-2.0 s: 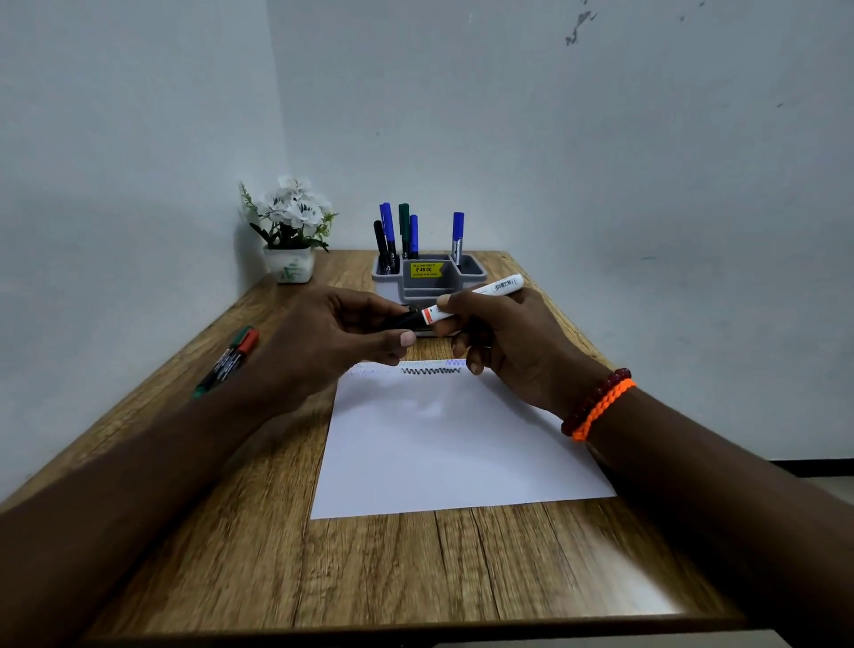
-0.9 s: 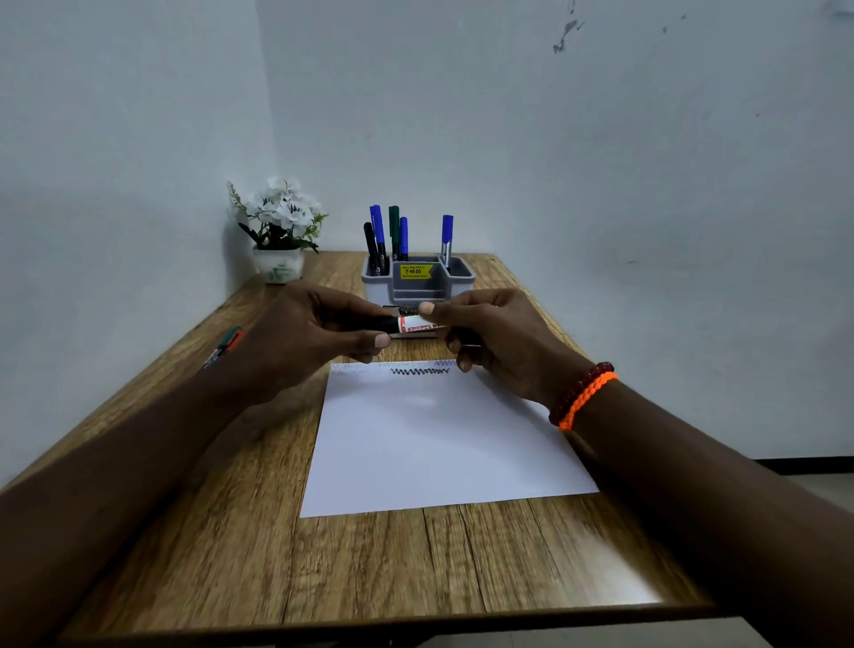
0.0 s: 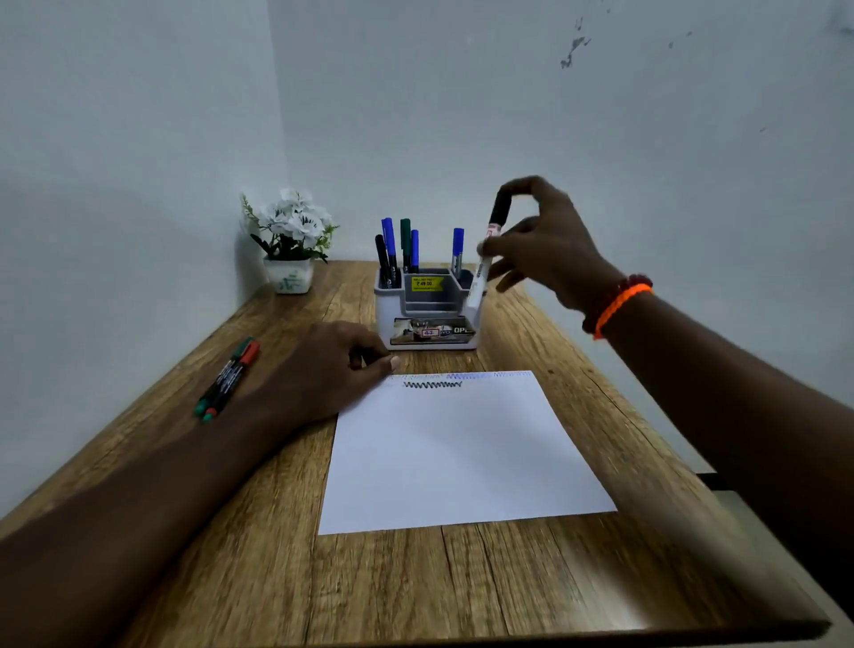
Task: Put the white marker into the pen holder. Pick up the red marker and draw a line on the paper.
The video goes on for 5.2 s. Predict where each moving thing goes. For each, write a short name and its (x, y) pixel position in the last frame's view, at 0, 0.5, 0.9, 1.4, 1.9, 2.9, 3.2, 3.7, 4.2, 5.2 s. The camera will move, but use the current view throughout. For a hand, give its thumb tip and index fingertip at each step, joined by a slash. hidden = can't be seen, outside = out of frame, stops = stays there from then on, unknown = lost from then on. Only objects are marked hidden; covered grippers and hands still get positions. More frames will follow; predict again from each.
white marker with black cap: (488, 251) (470, 237) (467, 260) stops
red marker with black barrel: (231, 382) (231, 382) (231, 382) (231, 382) (243, 380) (259, 377) (353, 354) (433, 341) (449, 358) (537, 347)
red marker cap: (250, 353) (250, 353) (250, 353) (250, 353) hidden hidden (362, 302) (399, 311) (394, 317) hidden
left hand: (398, 358)/(392, 363) (393, 355)/(391, 361) (394, 355)/(388, 365) (391, 356)/(388, 362) (269, 338)/(263, 329) (292, 315)/(274, 322) (356, 281)/(362, 298) (404, 302)/(406, 312) (380, 293)/(394, 312) (441, 393)/(436, 380)
right hand: (485, 252)/(502, 201) (469, 231)/(475, 197) (462, 266)/(470, 230) (396, 366)/(408, 365) (388, 411)/(401, 411) (395, 386)/(408, 392) (400, 335)/(409, 356) (416, 319)/(402, 341) (420, 334)/(421, 327) (484, 355)/(484, 372)

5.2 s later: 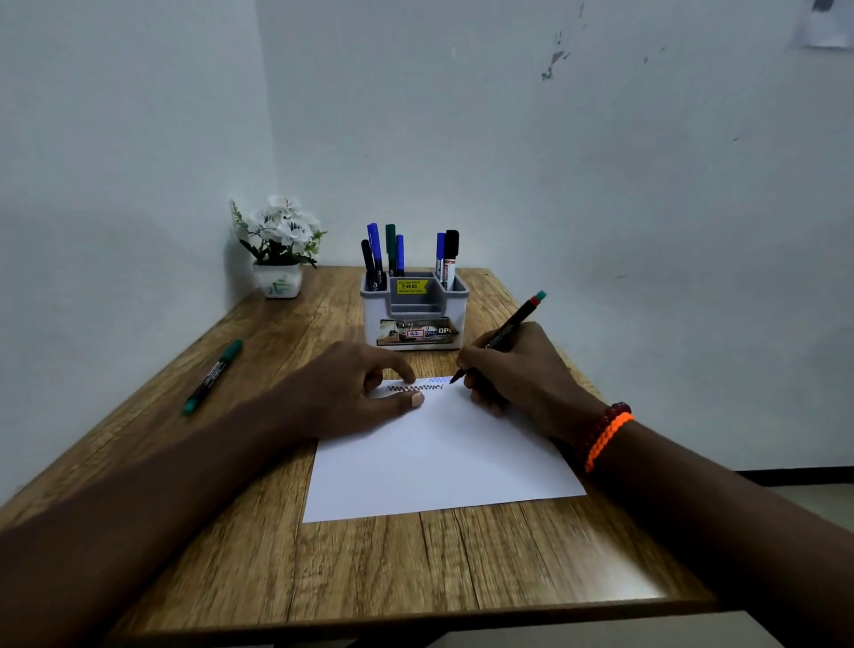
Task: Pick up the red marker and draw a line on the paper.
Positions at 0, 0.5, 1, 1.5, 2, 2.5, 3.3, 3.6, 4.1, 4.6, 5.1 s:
red marker with black barrel: (498, 337) (494, 339) (492, 340) (496, 339) (499, 338) (502, 338) (508, 334) (511, 333) (514, 333) stops
right hand: (465, 354)/(465, 370) (456, 356)/(465, 376) (455, 358)/(464, 375) (457, 358)/(469, 376) (458, 356)/(471, 374) (460, 355)/(476, 370) (462, 351)/(484, 356) (468, 352)/(486, 358) (473, 353)/(490, 362) (475, 352)/(493, 362) (476, 349)/(496, 358)

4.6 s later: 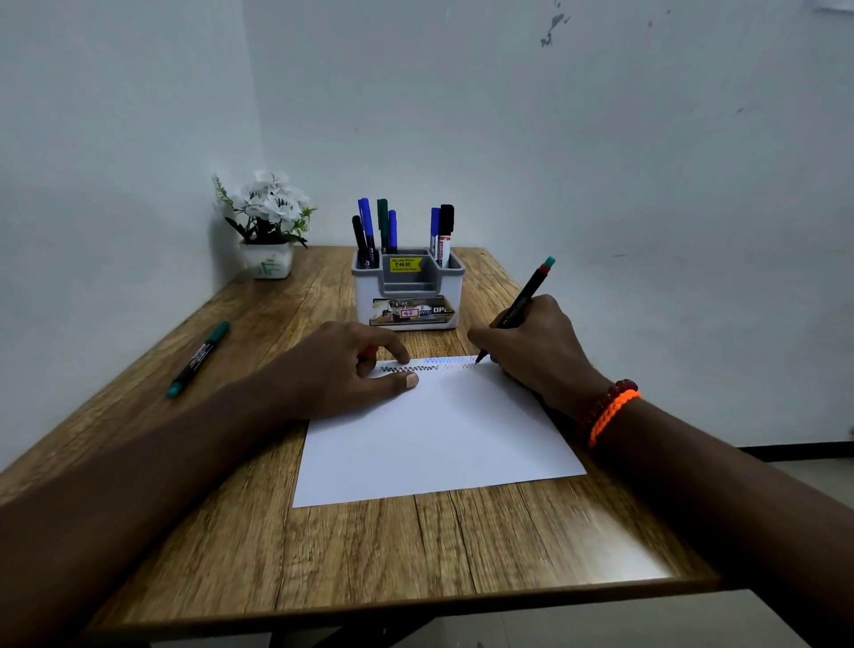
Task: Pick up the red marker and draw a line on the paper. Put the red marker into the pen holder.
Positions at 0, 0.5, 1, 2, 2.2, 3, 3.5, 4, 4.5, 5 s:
red marker with black barrel: (515, 310) (518, 309) (523, 308) (528, 307) (530, 307) (521, 296) (497, 312) (478, 315) (474, 315) (460, 314)
red marker cap: (366, 354) (368, 354) (368, 353) (368, 354) (368, 354) (371, 316) (390, 324) (385, 324) stops
left hand: (413, 373)/(408, 360) (414, 371)/(409, 358) (414, 372)/(409, 360) (414, 373)/(409, 361) (415, 372)/(410, 360) (374, 317)/(398, 319) (397, 317)/(390, 309) (390, 340)/(393, 318) (394, 342)/(396, 319) (389, 337)/(395, 317)
right hand: (471, 331)/(490, 341) (472, 328)/(493, 337) (478, 329)/(500, 340) (484, 328)/(506, 328) (485, 326)/(507, 327) (477, 316)/(477, 320) (461, 317)/(461, 323) (468, 314)/(467, 319) (467, 310)/(466, 316) (459, 316)/(455, 314)

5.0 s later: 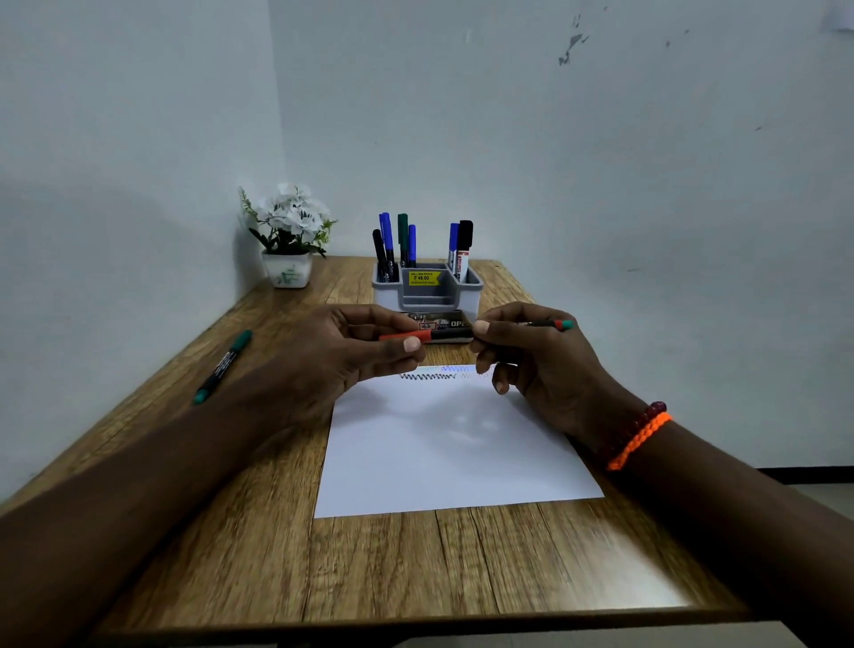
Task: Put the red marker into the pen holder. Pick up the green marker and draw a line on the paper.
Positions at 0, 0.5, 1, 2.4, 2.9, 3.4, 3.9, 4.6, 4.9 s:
red marker with black barrel: (483, 330) (464, 338) (452, 364) (426, 217) (418, 241) stops
red marker cap: (407, 335) (404, 338) (405, 329) (431, 182) (418, 231) stops
green marker with black barrel: (223, 367) (223, 367) (223, 367) (223, 367) (216, 369) (209, 371) (302, 341) (414, 336) (415, 336)
green marker cap: (242, 341) (242, 341) (242, 341) (242, 341) (263, 328) (286, 314) (310, 300) (368, 314) (368, 312)
left hand: (410, 349)/(415, 329) (410, 351)/(414, 330) (408, 348)/(411, 318) (364, 340)/(358, 342) (325, 325)/(316, 322) (275, 343)/(239, 337) (317, 292)/(315, 300) (388, 326)/(384, 314) (387, 321)/(385, 312)
right hand: (478, 330)/(474, 328) (464, 338)/(472, 359) (443, 361)/(452, 383) (431, 201)/(437, 170) (422, 245)/(424, 200) (404, 293)/(411, 298) (416, 334)/(423, 343) (399, 330)/(395, 336) (402, 327)/(395, 328)

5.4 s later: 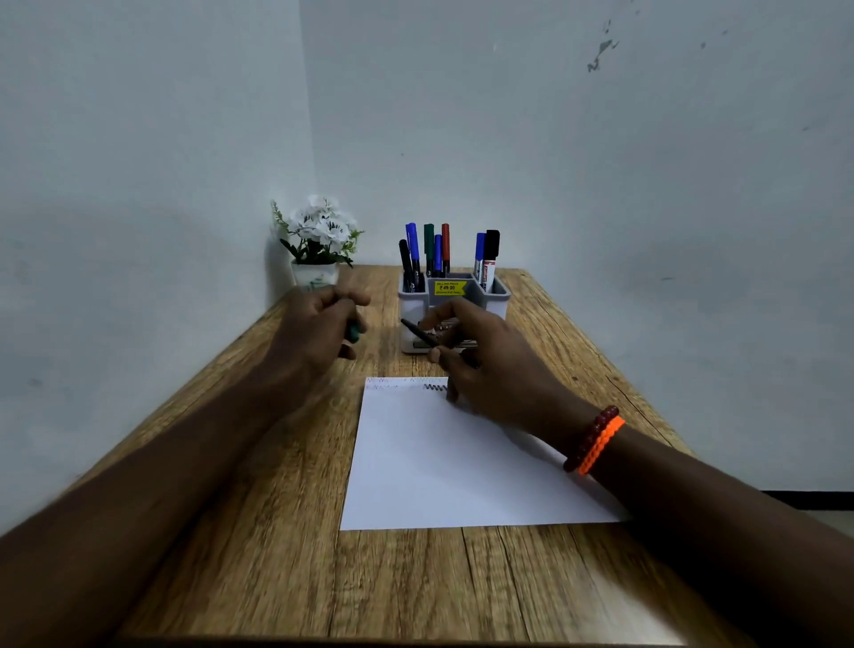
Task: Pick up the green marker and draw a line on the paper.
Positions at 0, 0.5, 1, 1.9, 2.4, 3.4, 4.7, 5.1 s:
green marker with black barrel: (451, 353) (428, 303) (429, 336) (408, 348) (409, 347) (412, 347) (415, 345) (418, 343)
green marker cap: (352, 331) (332, 346) stops
left hand: (350, 305)/(369, 307) (385, 365)/(365, 364) (382, 377)/(370, 356) stops
right hand: (438, 349)/(430, 328) (429, 321)/(433, 309) (400, 349)/(389, 368) (378, 369)/(384, 384) (377, 370)/(385, 383) (375, 367)/(390, 377) stops

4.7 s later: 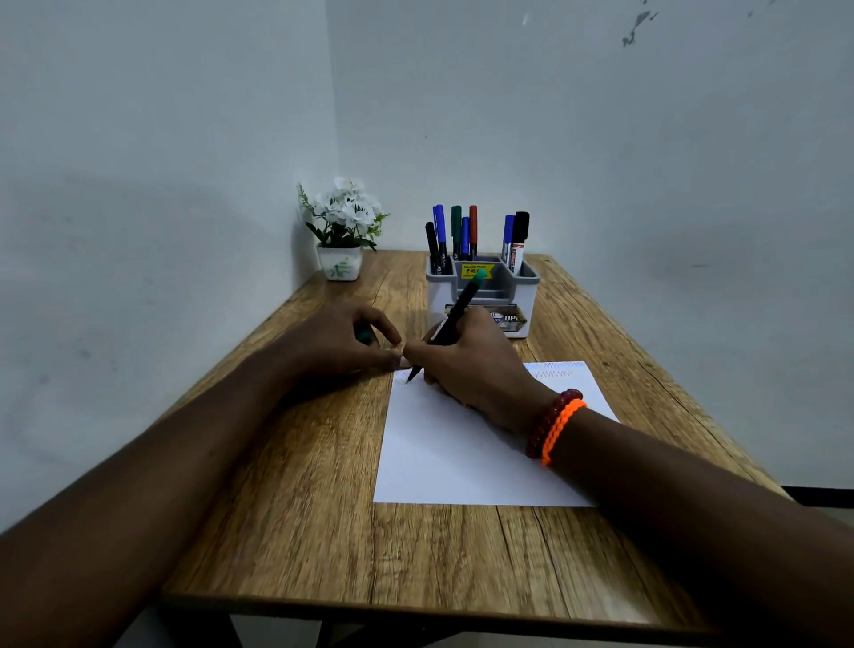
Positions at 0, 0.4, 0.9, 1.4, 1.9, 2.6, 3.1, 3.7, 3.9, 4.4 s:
green marker with black barrel: (447, 326) (450, 324) (453, 323) (454, 322) (455, 322) (460, 323) (461, 322) stops
right hand: (406, 346)/(421, 357) (408, 346)/(424, 357) (411, 344)/(426, 355) (412, 343)/(430, 354) (416, 342)/(431, 358) (419, 343)/(438, 356) (421, 341)/(440, 349) (422, 340)/(441, 347) (424, 341)/(444, 347) (427, 343)/(449, 341)

